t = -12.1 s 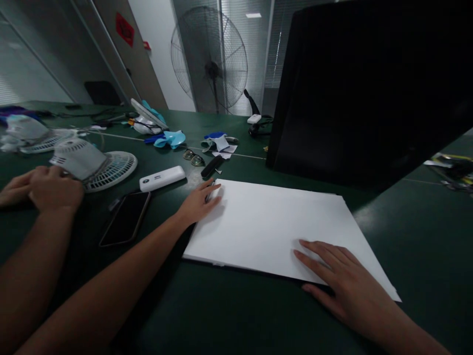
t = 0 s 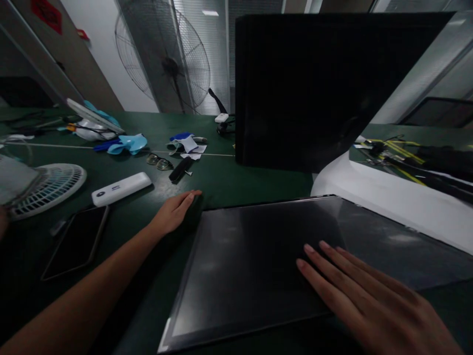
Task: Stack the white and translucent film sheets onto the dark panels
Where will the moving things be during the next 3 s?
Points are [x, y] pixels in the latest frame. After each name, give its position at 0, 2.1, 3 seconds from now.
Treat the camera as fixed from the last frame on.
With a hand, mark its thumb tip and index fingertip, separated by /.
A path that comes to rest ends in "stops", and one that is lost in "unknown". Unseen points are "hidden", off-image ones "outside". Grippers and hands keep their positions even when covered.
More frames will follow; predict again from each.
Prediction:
left hand: [195, 194]/[199, 193] [195, 202]/[194, 191] [200, 208]/[198, 194]

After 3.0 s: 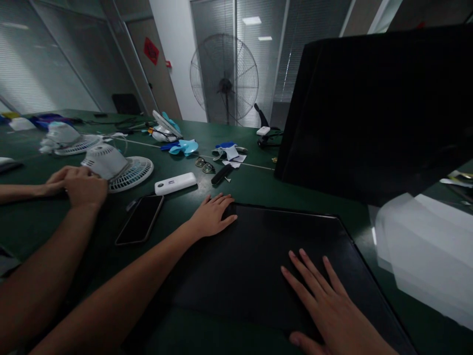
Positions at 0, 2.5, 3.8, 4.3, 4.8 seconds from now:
translucent film sheet: [429, 251] [380, 269] [233, 236] stops
left hand: [237, 216]/[236, 202] [242, 217]/[236, 201] [229, 215]/[227, 200] stops
right hand: [292, 331]/[281, 272] [302, 276]/[307, 259] unknown

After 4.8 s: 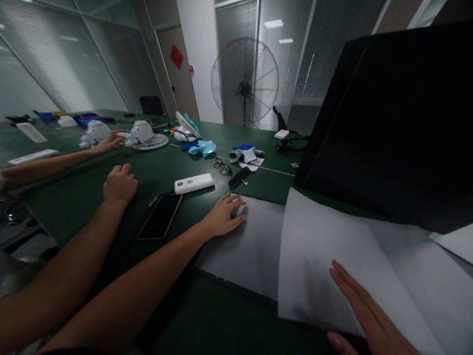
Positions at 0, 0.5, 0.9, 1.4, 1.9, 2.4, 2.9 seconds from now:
translucent film sheet: [362, 276] [377, 278] [372, 281] [330, 274] [314, 264] [298, 260] [297, 260]
left hand: [244, 217]/[246, 205] [245, 215]/[248, 206] [246, 215]/[248, 207] [237, 205]/[246, 203] [232, 199]/[243, 197] [241, 208]/[239, 194] [239, 213]/[241, 199]
right hand: [338, 324]/[341, 274] [353, 307]/[349, 267] [367, 302]/[354, 267] [328, 322]/[320, 275] [298, 281]/[295, 245] [260, 237]/[260, 216] [315, 217]/[318, 207]

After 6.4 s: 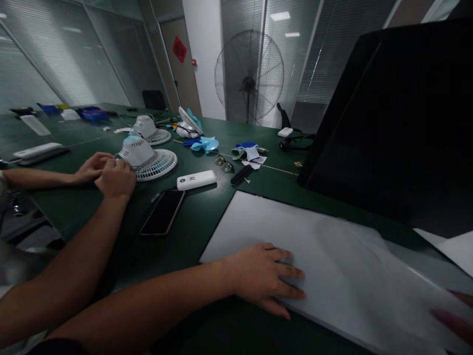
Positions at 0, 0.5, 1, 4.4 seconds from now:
clear glossy plastic sheet: hidden [387, 301] [361, 283] hidden
left hand: [288, 322]/[301, 297] [259, 232]/[259, 208] [249, 213]/[244, 199] [247, 207]/[247, 202]

